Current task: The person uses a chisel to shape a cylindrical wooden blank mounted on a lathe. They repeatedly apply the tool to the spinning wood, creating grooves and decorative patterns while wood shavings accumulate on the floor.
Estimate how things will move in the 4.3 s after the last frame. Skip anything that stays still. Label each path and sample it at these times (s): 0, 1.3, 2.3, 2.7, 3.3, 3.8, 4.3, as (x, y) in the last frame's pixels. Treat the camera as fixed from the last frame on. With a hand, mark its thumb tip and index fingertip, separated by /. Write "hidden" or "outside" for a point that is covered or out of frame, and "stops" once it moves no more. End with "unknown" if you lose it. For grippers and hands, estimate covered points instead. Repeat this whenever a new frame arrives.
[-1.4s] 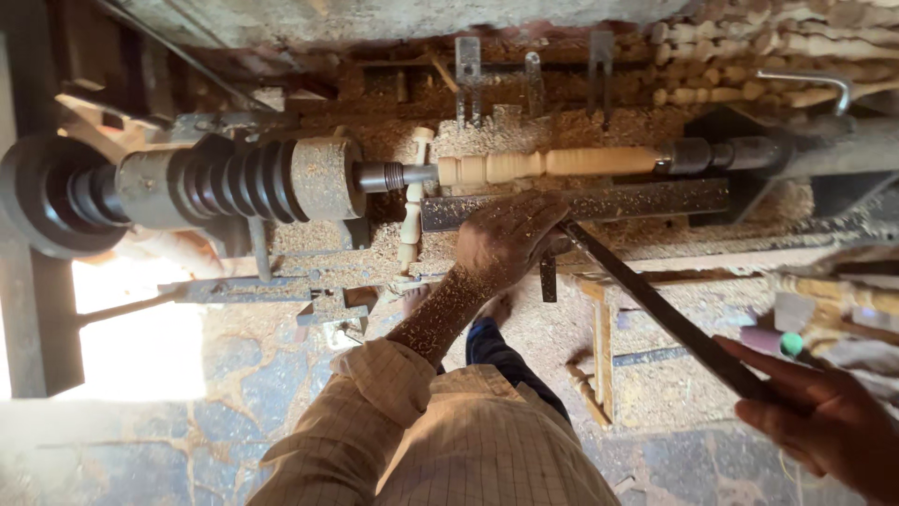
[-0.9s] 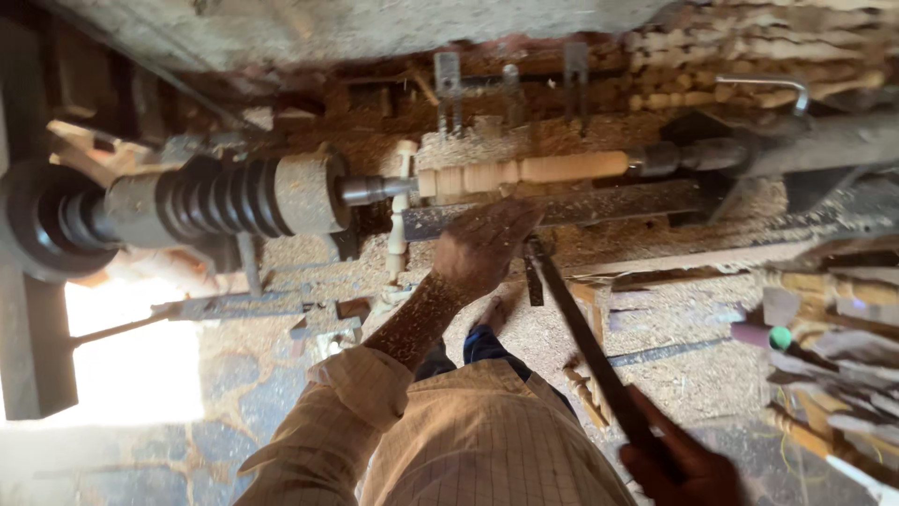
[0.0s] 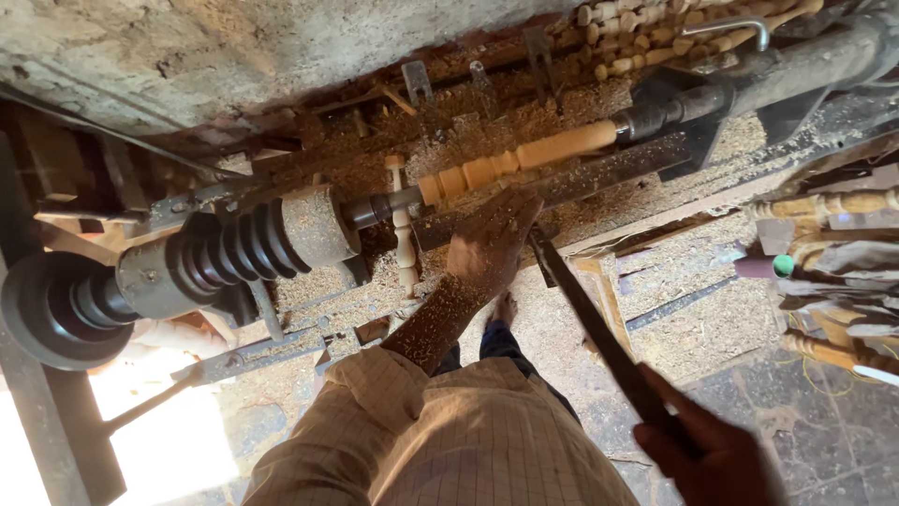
long dark metal chisel: (591, 320) (616, 295) (604, 279) (602, 269) (582, 290) (585, 302) (629, 274)
left hand: (519, 213)/(537, 200) (539, 200)/(552, 192) (508, 222)/(514, 197) (491, 210)/(501, 188) (480, 219)/(505, 196) (505, 213)/(520, 198) (540, 205)/(540, 188)
right hand: (638, 435)/(651, 377) (672, 402)/(678, 348) (680, 366)/(667, 304) (690, 353)/(668, 294) (653, 392)/(649, 326) (640, 401)/(639, 333) (701, 357)/(685, 304)

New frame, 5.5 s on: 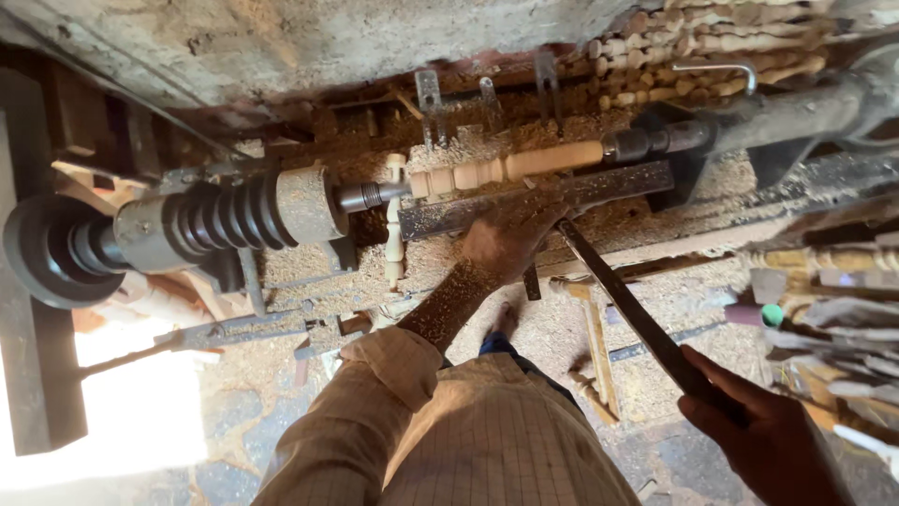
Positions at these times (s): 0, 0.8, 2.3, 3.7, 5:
long dark metal chisel: (628, 305) (637, 284) (555, 336) (624, 336) (684, 266)
left hand: (560, 215)/(568, 201) (539, 221)/(544, 197) (520, 225)/(540, 209) (598, 228)/(618, 219) (572, 206)/(572, 190)
right hand: (685, 406)/(697, 363) (706, 364)/(696, 322) (565, 443)/(595, 390) (629, 444)/(663, 407) (749, 325)/(731, 289)

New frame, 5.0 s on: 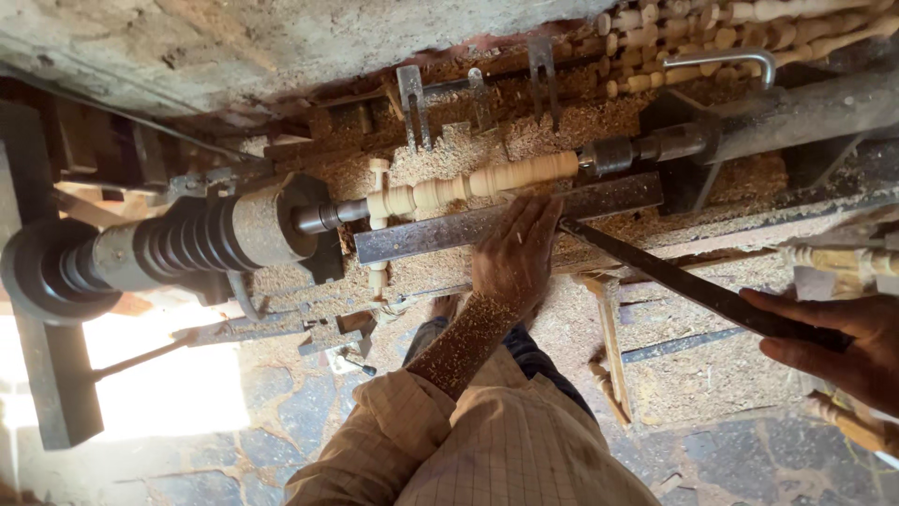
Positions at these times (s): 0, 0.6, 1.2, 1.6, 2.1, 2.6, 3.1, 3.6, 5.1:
long dark metal chisel: (684, 282) (561, 359) (639, 338) (595, 346) (539, 358) (579, 360) (650, 322) (608, 349) (669, 312)
left hand: (556, 216)/(556, 198) (544, 253)/(565, 235) (547, 237)/(562, 229) (536, 235)/(548, 223) (542, 248)/(552, 232) (575, 251)/(579, 237) (560, 223)/(567, 210) (572, 224)/(575, 211) (568, 220)/(578, 213)
right hand: (762, 349)/(747, 305) (571, 483)/(605, 450) (714, 465)/(732, 408) (644, 462)/(667, 419) (526, 467)/(564, 439) (577, 488)/(617, 457) (721, 438)/(728, 380) (630, 467)/(665, 429) (742, 411)/(745, 357)

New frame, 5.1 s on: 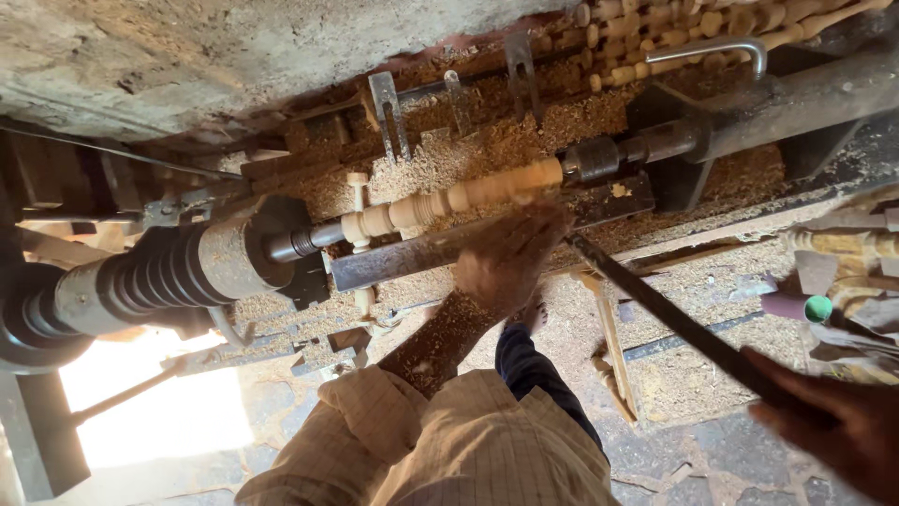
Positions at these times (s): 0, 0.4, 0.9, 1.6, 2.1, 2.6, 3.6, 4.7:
long dark metal chisel: (667, 312) (641, 334) (561, 355) (599, 354) (688, 316) (619, 348) (599, 353) (637, 334)
left hand: (557, 224)/(566, 216) (552, 229)/(562, 218) (568, 250)/(587, 228) (575, 244)/(600, 224) (577, 222)/(583, 210) (565, 231)/(585, 217) (563, 240)/(585, 212) (577, 238)/(589, 220)
right hand: (749, 409)/(749, 352) (711, 447)/(722, 394) (542, 472)/(588, 442) (593, 477)/(638, 431) (764, 420)/(767, 361) (646, 463)/(676, 416) (604, 479)/(646, 434) (693, 455)/(706, 403)

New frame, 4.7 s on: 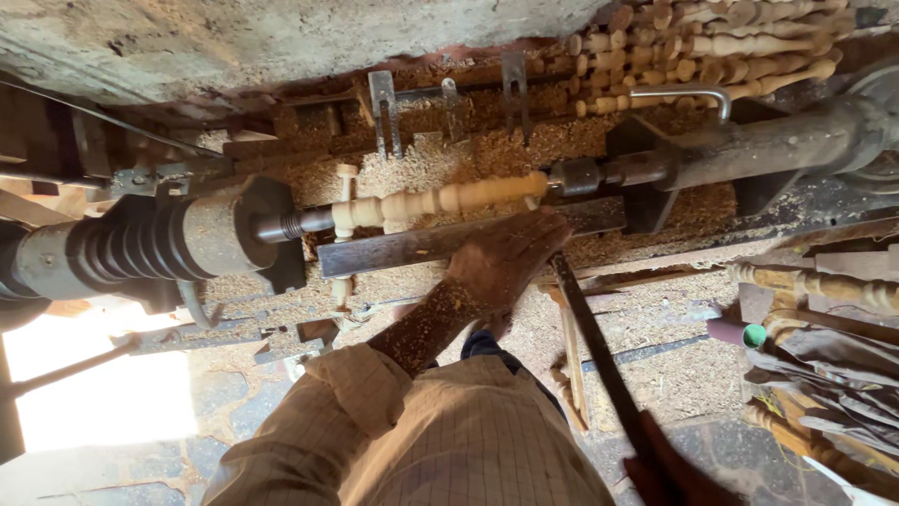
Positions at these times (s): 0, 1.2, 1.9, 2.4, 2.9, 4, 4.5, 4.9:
long dark metal chisel: (596, 342) (608, 333) (529, 370) (579, 361) (618, 312) (537, 364) (518, 362) (575, 362)
left hand: (551, 247)/(563, 232) (520, 237)/(529, 226) (534, 262)/(553, 242) (535, 254)/(545, 247) (506, 233)/(526, 217) (536, 256)/(554, 240) (548, 260)/(568, 234) (555, 255)/(573, 238)
right hand: (635, 458)/(651, 410) (676, 432)/(681, 379) (509, 485)/(551, 452) (608, 481)/(636, 432) (687, 401)/(678, 347) (522, 477)/(565, 444) (473, 460)/(530, 429) (565, 490)/(610, 440)

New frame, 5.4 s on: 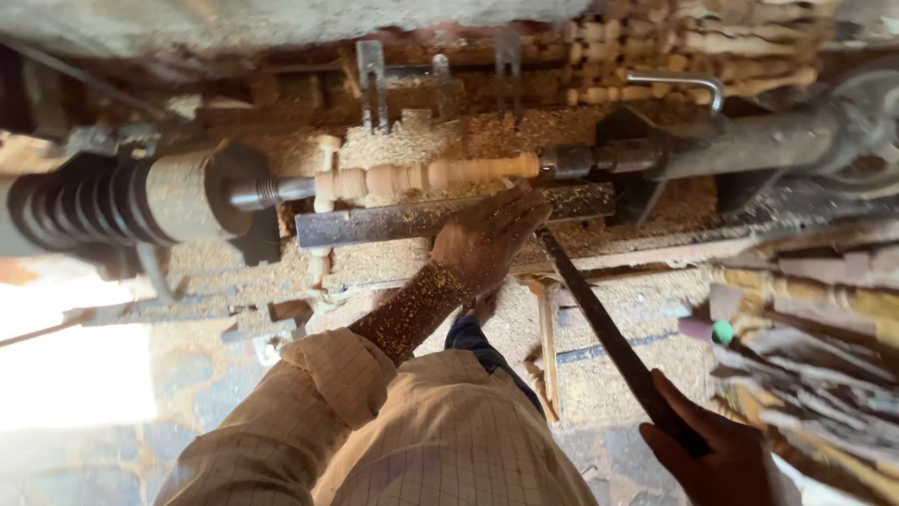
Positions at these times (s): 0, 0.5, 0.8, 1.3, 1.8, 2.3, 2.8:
long dark metal chisel: (597, 315) (612, 269) (590, 294) (536, 348) (564, 349) (610, 284) (583, 275)
left hand: (529, 224)/(544, 208) (503, 207)/(523, 183) (488, 226)/(511, 196) (520, 234)/(540, 211) (502, 238)/(514, 224) (483, 223)/(497, 198) (476, 232)/(485, 199)
right hand: (643, 431)/(662, 377) (691, 354)/(675, 303) (650, 388)/(651, 339) (534, 469)/(571, 422) (603, 472)/(628, 413) (701, 375)/(685, 322) (677, 358)/(658, 309)

